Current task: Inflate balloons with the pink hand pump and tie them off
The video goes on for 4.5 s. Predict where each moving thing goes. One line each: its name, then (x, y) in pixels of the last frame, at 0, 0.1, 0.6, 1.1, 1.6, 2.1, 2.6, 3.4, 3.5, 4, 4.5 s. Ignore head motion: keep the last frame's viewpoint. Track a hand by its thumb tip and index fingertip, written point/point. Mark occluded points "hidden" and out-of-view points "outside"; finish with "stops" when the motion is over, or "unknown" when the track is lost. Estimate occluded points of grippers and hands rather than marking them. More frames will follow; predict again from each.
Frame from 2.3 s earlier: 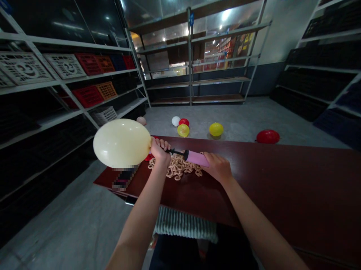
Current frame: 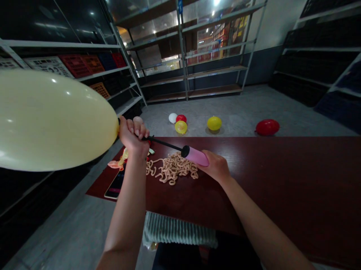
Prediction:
pale yellow balloon: (54, 120) (68, 92) (141, 104) (108, 138) (60, 161) (93, 78) (141, 117) (85, 154) (77, 148) (120, 69) (150, 99)
pink hand pump: (195, 156) (198, 153) (201, 150) (193, 158) (190, 161) (204, 148) (203, 149) (192, 160) (192, 160) (207, 149) (208, 147)
left hand: (120, 114)/(130, 132) (128, 105)/(139, 123) (180, 116)/(185, 132) (152, 132)/(159, 145) (118, 131)/(127, 145) (163, 93)/(170, 113) (179, 114)/(184, 129) (126, 133)/(134, 146) (123, 129)/(131, 141) (175, 92)/(179, 110) (190, 107)/(191, 124)
right hand: (198, 162)/(200, 154) (199, 161)/(203, 154) (201, 158)/(206, 151) (197, 162)/(200, 153) (196, 165)/(197, 155) (202, 157)/(207, 151) (202, 156)/(208, 150) (199, 164)/(199, 154) (198, 164)/(199, 155) (204, 157)/(209, 152) (206, 154)/(210, 149)

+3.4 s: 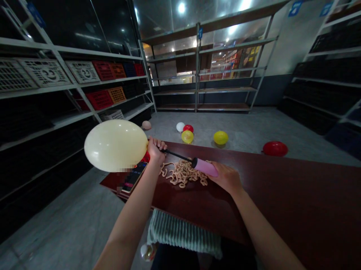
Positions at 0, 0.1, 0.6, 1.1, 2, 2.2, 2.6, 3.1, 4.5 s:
pale yellow balloon: (116, 146) (112, 140) (162, 83) (177, 108) (125, 109) (130, 77) (210, 81) (170, 112) (167, 127)
pink hand pump: (204, 167) (204, 166) (220, 158) (220, 157) (208, 163) (212, 161) (226, 155) (214, 157) (212, 160)
left hand: (149, 133)/(155, 145) (148, 129)/(153, 141) (200, 105)/(201, 120) (210, 119)/(208, 133) (161, 113)/(163, 125) (176, 100)/(177, 114) (225, 111)/(223, 123) (199, 124)/(197, 133) (194, 133)/(195, 141)
right hand: (209, 172)/(210, 162) (208, 172)/(210, 163) (215, 165)/(220, 162) (217, 163)/(221, 159) (210, 170)/(213, 163) (210, 169)/(214, 163) (218, 161)/(223, 161) (213, 164)/(218, 160) (213, 167)/(218, 161)

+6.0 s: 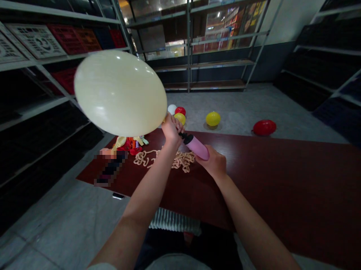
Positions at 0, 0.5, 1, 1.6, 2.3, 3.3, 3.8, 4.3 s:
pale yellow balloon: (121, 93) (114, 106) (79, 137) (67, 103) (118, 124) (54, 122) (154, 80) (119, 99)
pink hand pump: (196, 147) (191, 148) (185, 157) (193, 151) (190, 151) (190, 152) (202, 143) (191, 150)
left hand: (169, 110)/(172, 124) (160, 118)/(163, 129) (128, 131)/(128, 140) (141, 105)/(148, 121) (161, 124)/(162, 133) (126, 108)/(133, 122) (188, 106)/(189, 119) (162, 118)/(161, 128)
right hand: (197, 155)/(203, 148) (193, 156)/(199, 148) (191, 162)/(192, 149) (194, 157)/(200, 148) (190, 158)/(195, 148) (193, 157)/(198, 148) (200, 149)/(207, 145) (194, 156)/(198, 149)

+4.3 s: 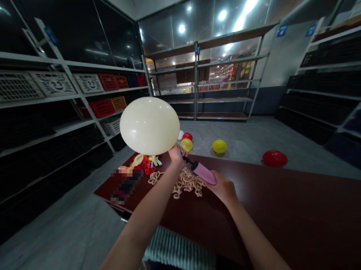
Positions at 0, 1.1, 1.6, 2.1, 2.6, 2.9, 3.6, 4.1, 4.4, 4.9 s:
pale yellow balloon: (149, 126) (140, 114) (154, 128) (123, 147) (111, 143) (133, 121) (149, 134) (108, 154) (114, 146) (164, 110)
pink hand pump: (204, 173) (210, 168) (209, 167) (199, 176) (198, 175) (206, 170) (206, 168) (198, 176) (199, 175) (210, 167)
left hand: (179, 142)/(178, 150) (178, 127)/(182, 141) (186, 138)/(189, 148) (159, 147)/(159, 156) (149, 139)/(152, 149) (170, 129)/(173, 139) (181, 141)/(183, 149) (151, 147)/(151, 155) (149, 142)/(150, 151) (192, 134)/(194, 146)

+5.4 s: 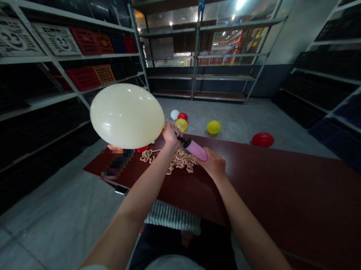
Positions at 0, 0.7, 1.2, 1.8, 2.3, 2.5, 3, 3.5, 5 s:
pale yellow balloon: (127, 116) (89, 128) (155, 91) (150, 115) (180, 115) (192, 115) (222, 115) (208, 115) (227, 120)
pink hand pump: (196, 149) (190, 156) (204, 146) (206, 156) (207, 171) (201, 176) stops
left hand: (169, 119)/(172, 129) (137, 120)/(139, 129) (187, 109)/(188, 123) (185, 125)/(187, 136) unknown
right hand: (195, 156)/(203, 150) (193, 161)/(198, 151) (202, 154)/(207, 149) (194, 154)/(199, 140) (193, 165)/(192, 155) (186, 170)/(184, 161) (198, 150)/(187, 137) (204, 146)/(202, 147) (214, 140)/(214, 140)

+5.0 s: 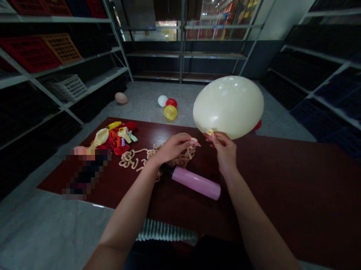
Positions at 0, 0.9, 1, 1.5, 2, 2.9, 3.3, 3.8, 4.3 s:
pale yellow balloon: (228, 108) (224, 111) (217, 109) (203, 114) (199, 113) (194, 114) (207, 112) (219, 115) (218, 115)
small beige balloon clip: (194, 140) (195, 137) (196, 136) (199, 141) hidden hidden (189, 134) (200, 141) (194, 138)
right hand: (212, 136)/(211, 135) (205, 140)/(203, 139) (202, 141)/(199, 140) (197, 144)/(195, 144) (200, 144)/(199, 142) (210, 138)/(206, 141) (191, 148)/(190, 145) (197, 146)/(195, 144) (196, 148)/(195, 149)

